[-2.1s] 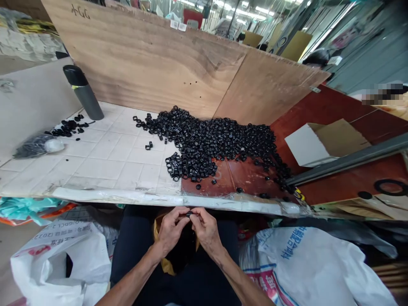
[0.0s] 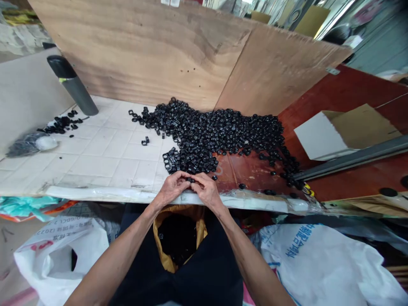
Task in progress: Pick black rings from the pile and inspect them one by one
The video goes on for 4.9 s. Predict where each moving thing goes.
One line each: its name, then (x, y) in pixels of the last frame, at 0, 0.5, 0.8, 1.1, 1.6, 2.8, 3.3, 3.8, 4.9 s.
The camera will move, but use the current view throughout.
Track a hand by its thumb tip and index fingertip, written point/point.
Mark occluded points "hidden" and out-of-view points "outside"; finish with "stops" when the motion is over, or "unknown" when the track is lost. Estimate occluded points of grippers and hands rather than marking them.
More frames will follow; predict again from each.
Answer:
black plastic ring: (191, 179) (190, 176) (190, 177) (190, 178) (190, 177) (190, 177) (190, 178) (189, 178) (188, 201)
left hand: (191, 182)/(191, 176) (190, 179)/(189, 174) (191, 181)/(190, 176) (191, 181)/(191, 177) (191, 181)/(190, 176) (191, 180)/(191, 176) (191, 181)/(192, 177) (189, 180)/(190, 176) (187, 205)/(190, 200)
right hand: (194, 182)/(188, 176) (193, 180)/(192, 175) (193, 180)/(192, 176) (193, 177)/(193, 182) (195, 179)/(192, 177) (193, 178)/(192, 182) (195, 178)/(193, 184) (192, 182)/(192, 182) (190, 202)/(190, 202)

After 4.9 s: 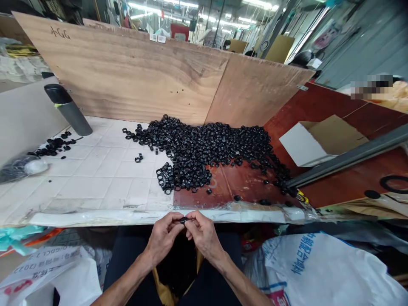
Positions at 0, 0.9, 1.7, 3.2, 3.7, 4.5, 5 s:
black plastic ring: (208, 191) (193, 196) (177, 196) (175, 195) (178, 214) (184, 228) hidden
left hand: (182, 225)/(185, 219) (171, 195)/(172, 195) (176, 201)/(176, 193) (175, 199)/(175, 193) (177, 219)/(181, 213) (178, 234)/(186, 230) (191, 206)/(191, 205)
right hand: (185, 222)/(186, 222) (192, 198)/(193, 197) (180, 199)/(180, 194) (180, 199)/(180, 200) unknown

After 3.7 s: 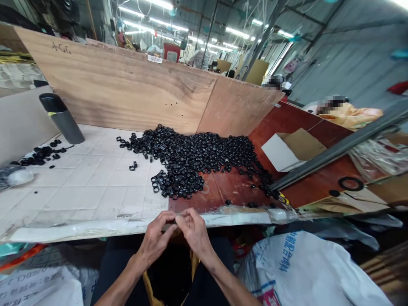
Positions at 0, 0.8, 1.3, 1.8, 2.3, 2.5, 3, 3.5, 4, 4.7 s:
black plastic ring: (175, 220) (181, 233) hidden hidden hidden hidden hidden hidden hidden hidden
black plastic ring: hidden hidden hidden (200, 190) (185, 203) stops
left hand: (173, 225)/(177, 219) (175, 241)/(182, 236) (187, 212)/(186, 211) (184, 206)/(186, 205) (184, 207)/(183, 200) (188, 207)/(185, 202) (187, 207)/(188, 204) (185, 207)/(187, 204) (185, 206)/(187, 204) (185, 205)/(184, 201)

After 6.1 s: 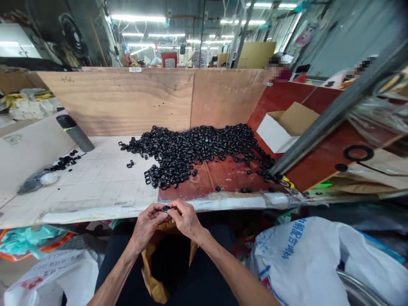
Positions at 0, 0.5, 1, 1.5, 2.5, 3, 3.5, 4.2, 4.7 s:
black plastic ring: (166, 208) (173, 211) hidden hidden hidden hidden hidden hidden hidden
left hand: (168, 213)/(167, 208) (175, 216)/(174, 212) (178, 212)/(175, 209) (173, 194)/(174, 189) stops
right hand: (170, 210)/(167, 209) (179, 212)/(178, 212) (206, 194)/(208, 190) (189, 187)/(186, 188) (175, 190)/(174, 189) (176, 188)/(175, 188) (175, 188)/(175, 187) (176, 185)/(177, 195) (175, 189)/(175, 191)

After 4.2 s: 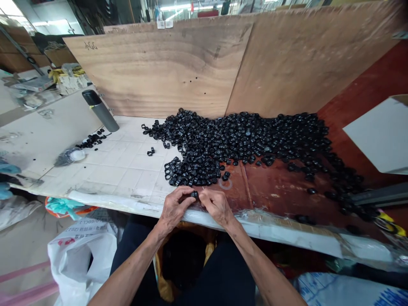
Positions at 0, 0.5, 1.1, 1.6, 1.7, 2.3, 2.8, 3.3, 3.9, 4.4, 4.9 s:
black plastic ring: (194, 195) (194, 195) (192, 205) (191, 216) (189, 217) hidden hidden hidden hidden hidden hidden
black plastic ring: hidden hidden hidden hidden hidden hidden hidden (181, 192) (181, 192) (185, 191) (190, 190)
left hand: (194, 198)/(194, 192) (194, 199)/(195, 193) (195, 211)/(193, 204) (188, 220)/(193, 216) (186, 220)/(192, 216) (188, 189)/(187, 182) (192, 191)/(188, 191) (184, 194)/(182, 186) (184, 193)/(183, 187) (186, 194)/(187, 186) (191, 196)/(186, 188)
right hand: (201, 193)/(200, 204) (198, 197)/(198, 198) (197, 208)/(194, 209) (192, 211)/(192, 215) (190, 211)/(190, 215) (219, 180)/(217, 170) (217, 185)/(218, 184) (206, 190)/(204, 187) (208, 191)/(205, 188) (196, 190)/(197, 184) (195, 193)/(192, 188)

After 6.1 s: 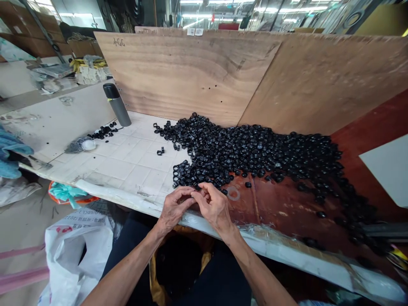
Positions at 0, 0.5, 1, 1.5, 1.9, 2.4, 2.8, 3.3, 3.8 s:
black plastic ring: (194, 193) (196, 195) (193, 218) hidden hidden hidden hidden hidden hidden
black plastic ring: hidden hidden (216, 213) (215, 210) (204, 196) stops
left hand: (194, 200)/(194, 195) (193, 199)/(192, 192) (189, 223)/(194, 218) (196, 206)/(195, 202) (199, 201)/(199, 193) (200, 202)/(201, 193) stops
right hand: (195, 192)/(197, 191) (198, 200)/(200, 204) (195, 220)/(193, 219) (217, 215)/(211, 208) (208, 200)/(206, 196) stops

